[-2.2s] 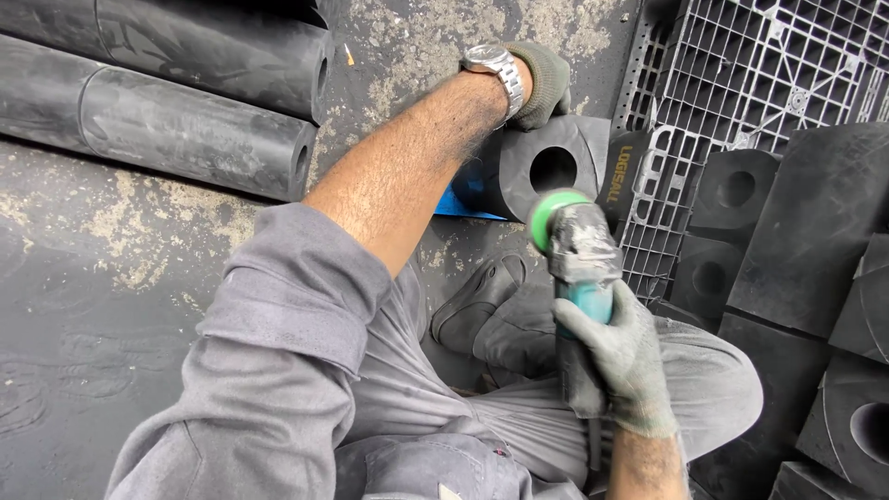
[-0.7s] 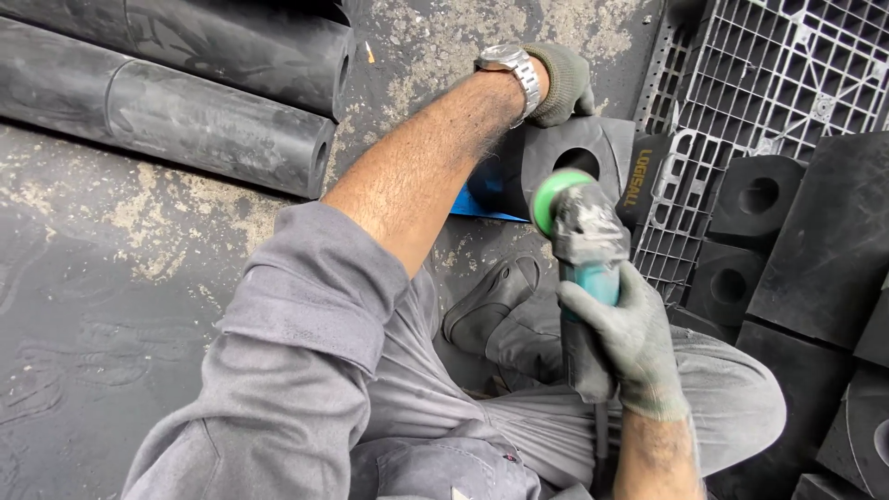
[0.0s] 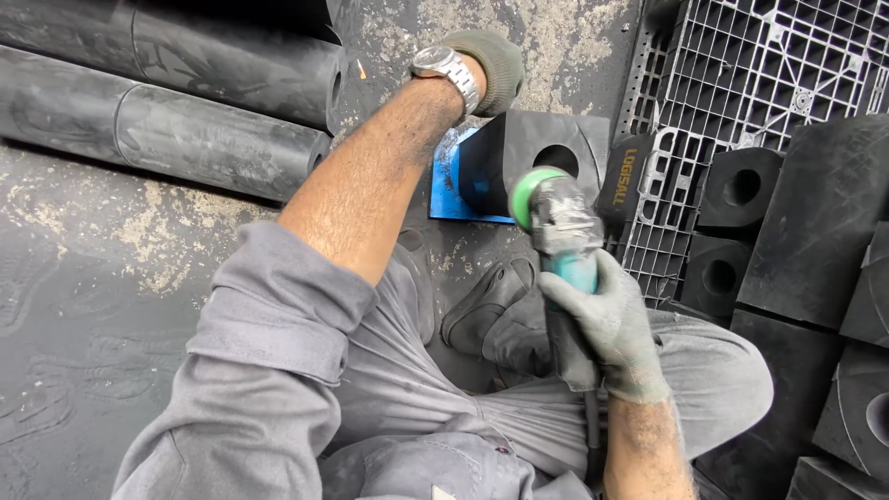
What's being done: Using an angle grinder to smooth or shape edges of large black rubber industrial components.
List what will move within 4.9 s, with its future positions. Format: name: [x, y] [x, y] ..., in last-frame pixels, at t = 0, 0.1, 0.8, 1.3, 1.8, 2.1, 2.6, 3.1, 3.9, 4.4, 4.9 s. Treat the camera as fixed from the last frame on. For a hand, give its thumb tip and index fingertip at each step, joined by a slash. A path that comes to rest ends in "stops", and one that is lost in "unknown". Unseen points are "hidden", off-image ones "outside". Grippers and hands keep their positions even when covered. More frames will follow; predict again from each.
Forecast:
teal angle grinder with green disc: [571, 261] [607, 279] [657, 291] [653, 291] [648, 293] [620, 278] [575, 248] [563, 247] [616, 227] [695, 236] [715, 296]
black rubber block with hole: [547, 165] [547, 165] [547, 165] [547, 165] [546, 201] [535, 217] [533, 209] [533, 209] [533, 209] [533, 209] [581, 233]
left hand: [488, 101]/[494, 95] [487, 107]/[486, 103] [550, 213]/[525, 153] [559, 257]/[530, 192] [523, 182]/[523, 115] [525, 186]/[551, 142] [556, 86]/[547, 43] [545, 88]/[533, 52] [541, 93]/[526, 55] [536, 96]/[527, 76] [547, 254]/[546, 188]
right hand: [546, 287]/[565, 268] [574, 293]/[589, 277] [647, 292]/[645, 283] [640, 293]/[638, 285] [632, 297]/[634, 288] [603, 281]/[611, 276] [559, 260]/[576, 245] [549, 257]/[565, 239] [588, 229]/[602, 224] [670, 233]/[669, 228] [732, 293]/[706, 278]

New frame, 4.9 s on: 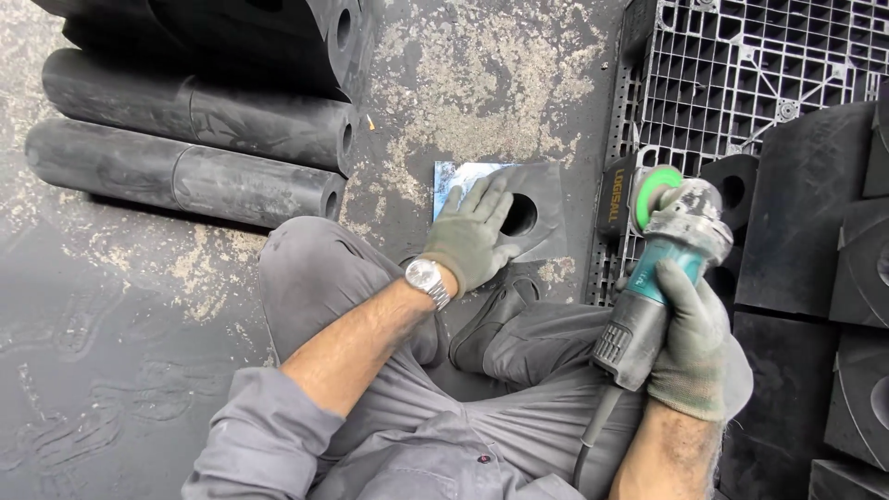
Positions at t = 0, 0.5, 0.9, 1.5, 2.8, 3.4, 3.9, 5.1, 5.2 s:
teal angle grinder with green disc: [665, 271] [653, 270] [646, 270] [645, 272] [583, 316] [550, 310] [545, 311] [567, 317] [562, 313]
black rubber block with hole: [520, 214] [533, 221] [535, 219] [548, 221] [514, 196] [500, 196] stops
left hand: [518, 253]/[511, 193] [513, 245]/[519, 184] [516, 251]/[517, 190] [562, 233]/[571, 181] [513, 172]/[530, 130] [514, 191]/[543, 154] [520, 192]/[544, 156] stops
right hand: [676, 264]/[658, 257] [647, 268]/[636, 262] [643, 268]/[632, 263] [643, 270]/[635, 264] [575, 311]/[568, 307] [539, 315]/[549, 302] [529, 316]/[541, 300] [556, 314]/[565, 311] [548, 314]/[557, 307]

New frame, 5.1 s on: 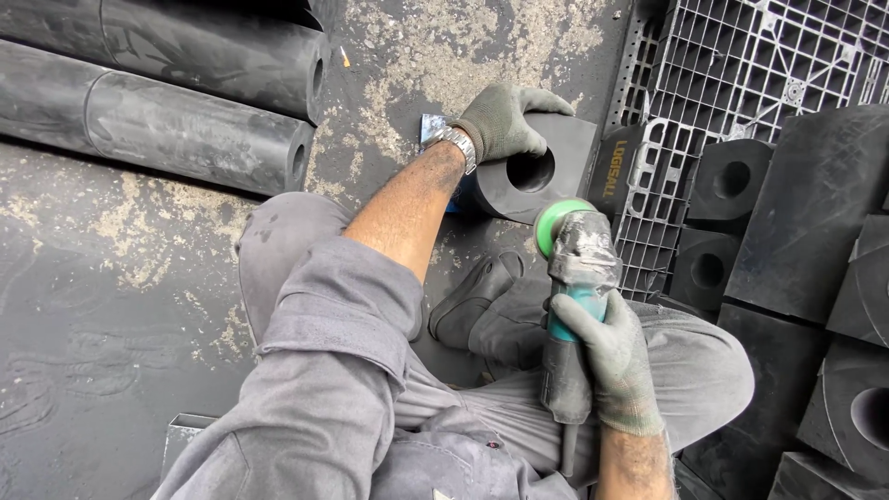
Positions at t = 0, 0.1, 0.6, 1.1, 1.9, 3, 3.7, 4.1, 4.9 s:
teal angle grinder with green disc: [578, 300] [574, 297] [595, 291] [592, 282] [589, 307] [578, 328] [579, 326] [576, 309] [545, 296]
left hand: [538, 152]/[568, 111] [537, 152]/[567, 111] [537, 152]/[567, 109] [538, 152]/[567, 112] [568, 131]/[557, 120] [573, 109]/[553, 113] stops
right hand: [568, 298]/[574, 292] [560, 298]/[567, 287] [571, 287]/[576, 276] [584, 276]/[583, 269] [599, 301]/[578, 288] [584, 309]/[561, 309] [590, 314]/[566, 309] [585, 318]/[564, 301] [554, 303]/[542, 290]

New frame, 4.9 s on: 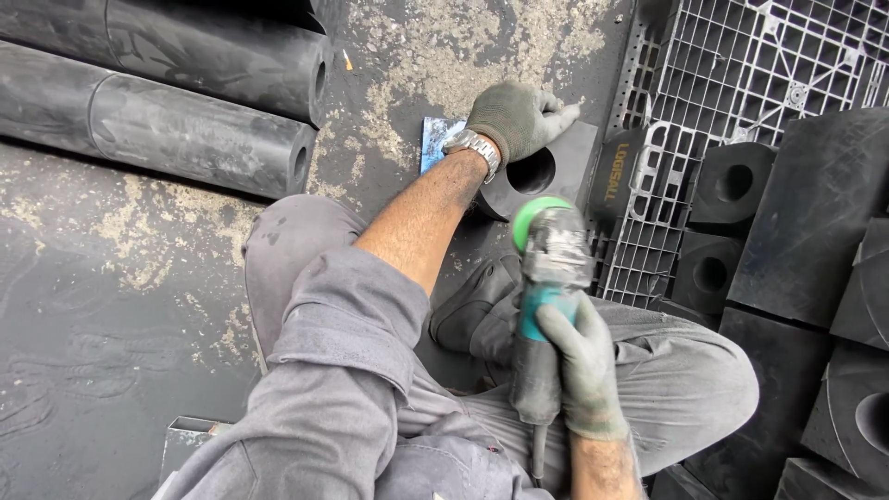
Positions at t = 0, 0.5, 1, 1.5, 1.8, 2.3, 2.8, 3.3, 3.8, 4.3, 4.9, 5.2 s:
teal angle grinder with green disc: [549, 300] [545, 298] [545, 303] [562, 301] [572, 288] [555, 290] [537, 285] [537, 273] [537, 272] [534, 278] stops
left hand: [577, 113]/[559, 120] [578, 114]/[559, 116] [577, 113]/[559, 119] [574, 112]/[556, 117] [575, 113]/[557, 118] [574, 112]/[556, 120] [573, 106]/[554, 123] [577, 102]/[559, 120] [526, 130]/[550, 114] stops
right hand: [558, 308]/[545, 294] [553, 309]/[540, 295] [543, 314]/[534, 296] [557, 308]/[545, 295] [577, 292]/[562, 280] [564, 294]/[555, 276] [545, 294]/[536, 278] [541, 288]/[532, 271] [538, 288]/[530, 272] [537, 294]/[528, 278] [531, 293]/[524, 273] [547, 287]/[536, 274]

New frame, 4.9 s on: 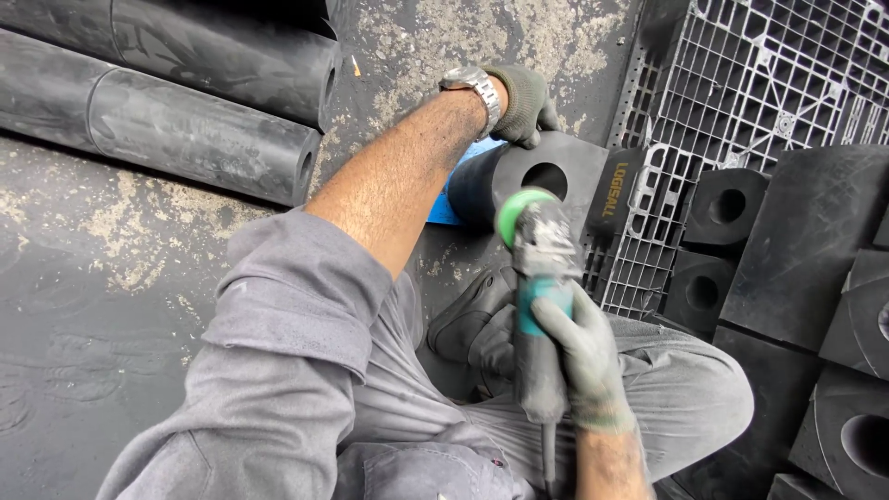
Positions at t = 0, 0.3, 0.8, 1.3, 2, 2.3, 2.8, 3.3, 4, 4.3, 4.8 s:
teal angle grinder with green disc: [543, 292] [542, 293] [556, 300] [601, 331] [593, 330] [552, 320] [565, 347] [545, 335] [541, 331] [551, 340] [540, 331]
black rubber block with hole: [539, 179] [536, 181] [534, 180] [541, 185] [545, 183] [541, 184] [524, 188] stops
left hand: [529, 144]/[554, 128] [529, 146]/[554, 131] [520, 134]/[552, 127] [513, 130]/[537, 133] [524, 180]/[507, 151] [521, 175]/[510, 145] [519, 156]/[560, 140] stops
right hand: [534, 306]/[526, 286] [550, 300]/[538, 288] [561, 303]/[547, 288] [598, 338]/[576, 324] [583, 334]/[563, 320] [560, 333]/[548, 315] [573, 344]/[546, 332] [545, 336]/[529, 325] [547, 332]/[528, 324] [545, 334]/[530, 325] [540, 327]/[522, 321]

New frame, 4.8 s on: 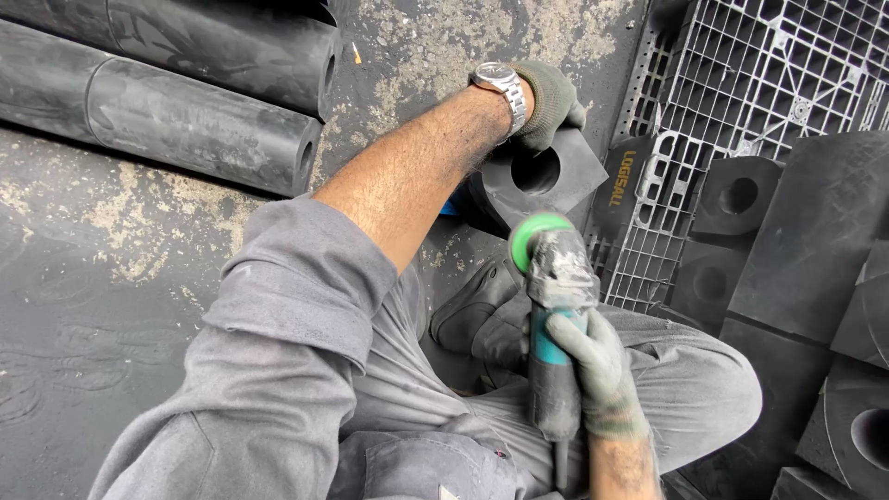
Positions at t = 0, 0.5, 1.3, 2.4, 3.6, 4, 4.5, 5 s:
teal angle grinder with green disc: [558, 321] [563, 314] [565, 312] [573, 320] [572, 304] [554, 290] [542, 287] [545, 278]
right hand: [559, 316]/[539, 311] [566, 310]/[547, 303] [553, 308]/[536, 302] [562, 310]/[545, 308] [561, 304]/[548, 300] [552, 294]/[540, 288] [538, 289]/[529, 283] [543, 284]/[530, 280]

